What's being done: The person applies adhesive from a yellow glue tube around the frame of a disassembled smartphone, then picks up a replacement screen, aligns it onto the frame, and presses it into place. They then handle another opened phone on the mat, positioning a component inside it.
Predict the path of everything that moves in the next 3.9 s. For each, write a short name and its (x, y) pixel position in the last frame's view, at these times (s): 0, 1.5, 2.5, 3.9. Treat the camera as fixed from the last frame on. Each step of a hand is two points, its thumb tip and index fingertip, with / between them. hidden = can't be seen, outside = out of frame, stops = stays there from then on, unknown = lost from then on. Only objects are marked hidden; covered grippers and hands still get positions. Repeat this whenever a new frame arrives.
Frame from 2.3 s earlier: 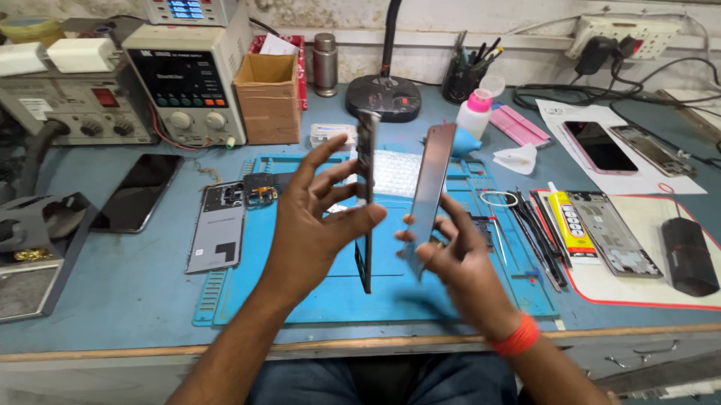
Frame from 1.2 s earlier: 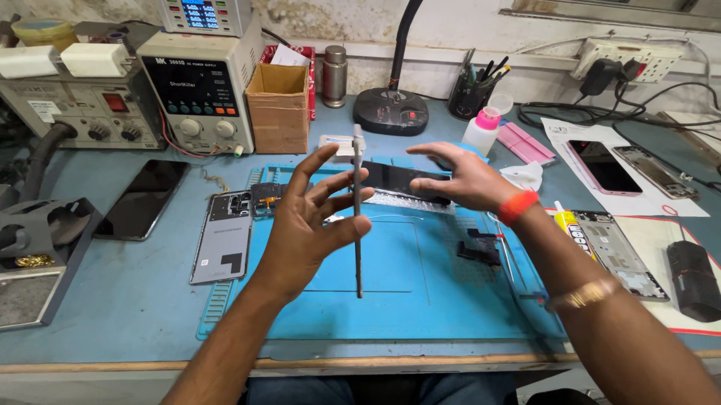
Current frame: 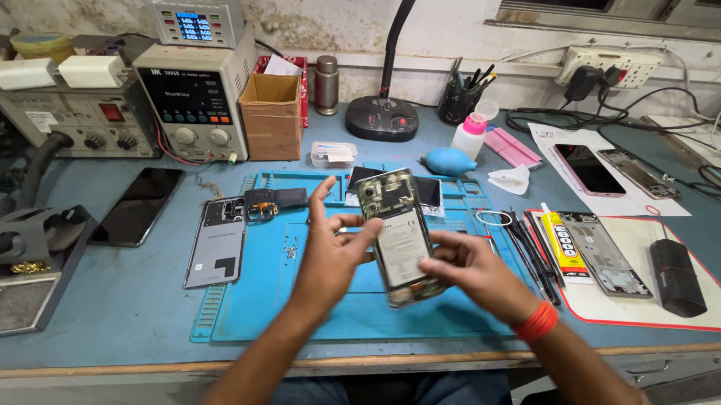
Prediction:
opened smartphone frame: (400, 239) (394, 290) (389, 261) (382, 263)
left hand: (379, 222)/(333, 179) (352, 327)/(364, 239) (377, 263)/(360, 208) (367, 262)/(346, 213)
right hand: (423, 263)/(409, 243) (427, 290)/(422, 266) (427, 270)/(419, 244) (432, 269)/(416, 242)

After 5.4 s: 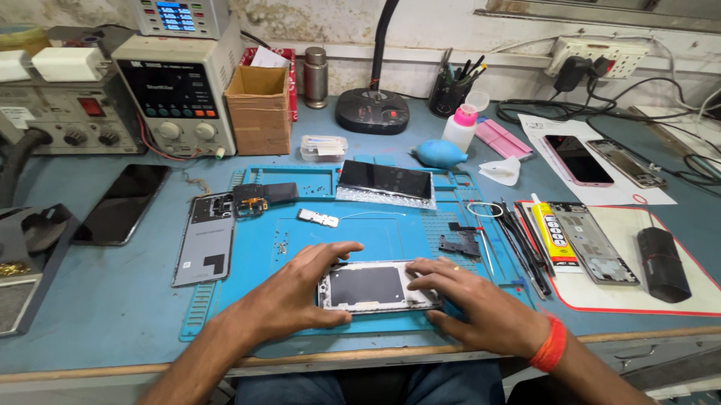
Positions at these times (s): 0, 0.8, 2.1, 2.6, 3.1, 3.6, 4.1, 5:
black notched graphite sheet: (460, 242) (454, 241) (431, 235) (283, 249) (142, 300) (150, 316) (119, 319) (119, 319)
clear plastic film: hidden hidden (406, 203) (273, 216) (144, 243) (139, 274) hidden hidden
black strip with red tab: hidden hidden hidden (412, 306) (406, 296) (399, 297) (305, 307) (124, 270)
left hand: (346, 324)/(361, 248) (438, 271)/(436, 225) (414, 201)/(422, 193) (278, 210)/(288, 208) (148, 275)/(130, 252) (168, 280)/(148, 256) (320, 321)/(319, 307) (119, 259)/(112, 257)
right hand: (433, 317)/(413, 291) (453, 257)/(445, 235) (465, 246)/(452, 225) (460, 242)/(450, 232) (404, 317)/(396, 282) (415, 309)/(409, 293) (320, 325)/(338, 297) (487, 268)/(488, 257)

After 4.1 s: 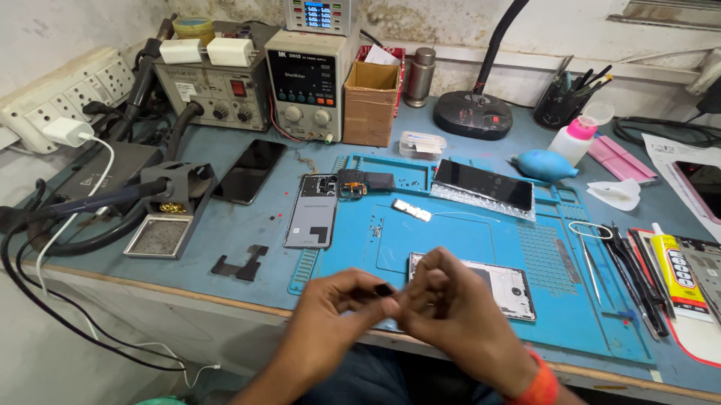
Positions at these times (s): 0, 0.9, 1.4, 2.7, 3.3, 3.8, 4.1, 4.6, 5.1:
yellow glue tube: (678, 273) (678, 273) (662, 274) (492, 237) (487, 246) (483, 250) (485, 248) (496, 242) (477, 258)
small white glue cap: (657, 228) (657, 228) (646, 233) (430, 232) (422, 244) (414, 250) (420, 246) (391, 231) (401, 240)
black strip with red tab: (384, 290) (231, 228) (245, 225) stops
left hand: (394, 308)/(394, 294) (226, 218)/(221, 216) (239, 199)/(238, 193) (423, 240)/(424, 242) (415, 248)/(398, 270) (408, 248)/(398, 271) (412, 249)/(409, 254) (386, 229)/(376, 251) (398, 249)/(391, 245)
right hand: (394, 312)/(414, 289) (577, 297)/(579, 285) (652, 281)/(674, 275) (523, 237)/(504, 232) (511, 254)/(501, 239) (503, 258)/(496, 244) (505, 253)/(496, 245) (516, 247)/(510, 238) (489, 267)/(490, 250)

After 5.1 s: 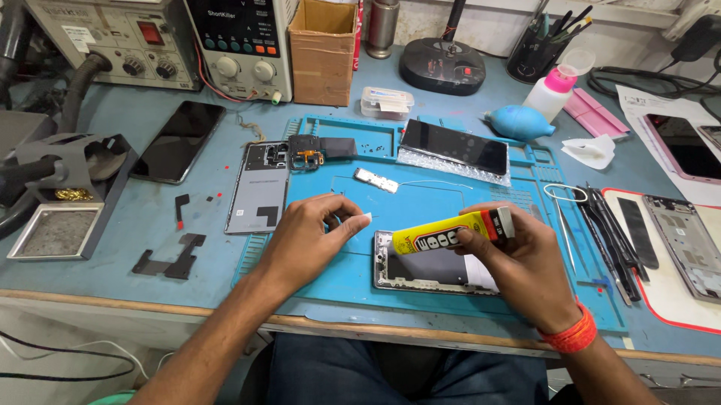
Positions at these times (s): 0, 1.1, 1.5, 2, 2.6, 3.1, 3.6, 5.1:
yellow glue tube: (451, 233) (446, 235) (446, 235) (446, 230) (444, 226) (444, 226) (444, 224) (448, 218)
right hand: (463, 237)/(463, 218) (458, 241)/(457, 221) (456, 241)/(456, 220) (456, 234)/(457, 215) (454, 230)/(455, 211) (454, 229)/(456, 212) (453, 227)/(456, 210) (456, 221)/(459, 205)

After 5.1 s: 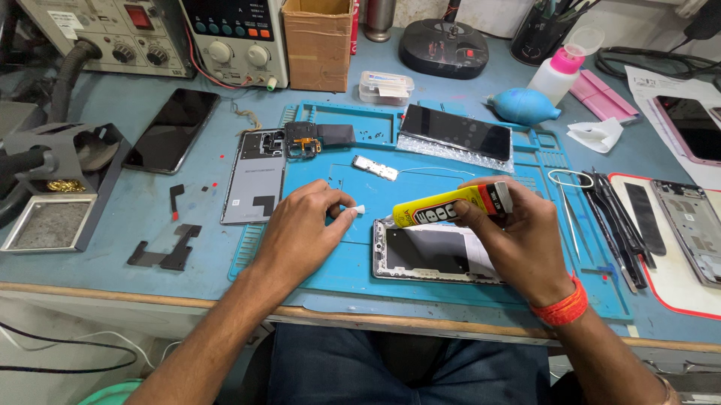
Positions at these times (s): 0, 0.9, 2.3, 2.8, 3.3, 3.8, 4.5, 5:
yellow glue tube: (449, 206) (447, 203) (452, 196) (459, 198) (460, 196) (467, 198) stops
right hand: (458, 209)/(461, 192) (455, 206)/(460, 188) (457, 198)/(465, 176) (465, 196)/(470, 175) (465, 196)/(473, 174) (474, 198)/(482, 175) stops

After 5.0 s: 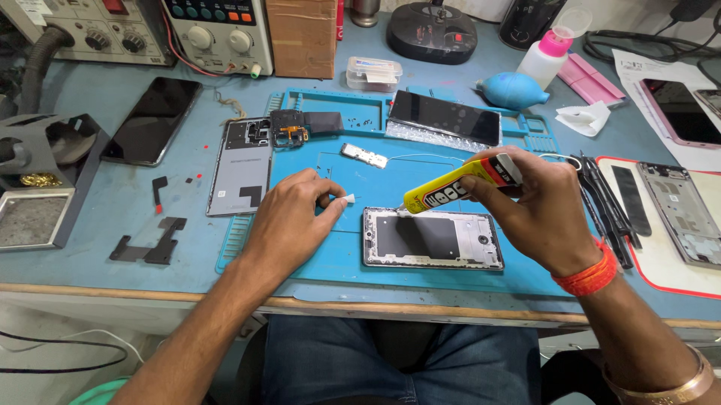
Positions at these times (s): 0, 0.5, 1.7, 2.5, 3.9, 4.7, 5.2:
yellow glue tube: (461, 185) (473, 183) (484, 184) (496, 185) (508, 186) (518, 187) (526, 187)
right hand: (466, 184)/(473, 162) (478, 183)/(486, 159) (489, 183)/(495, 162) (502, 185)/(510, 163) (513, 187)/(522, 167) (525, 187)/(533, 168) (531, 188)/(539, 164)

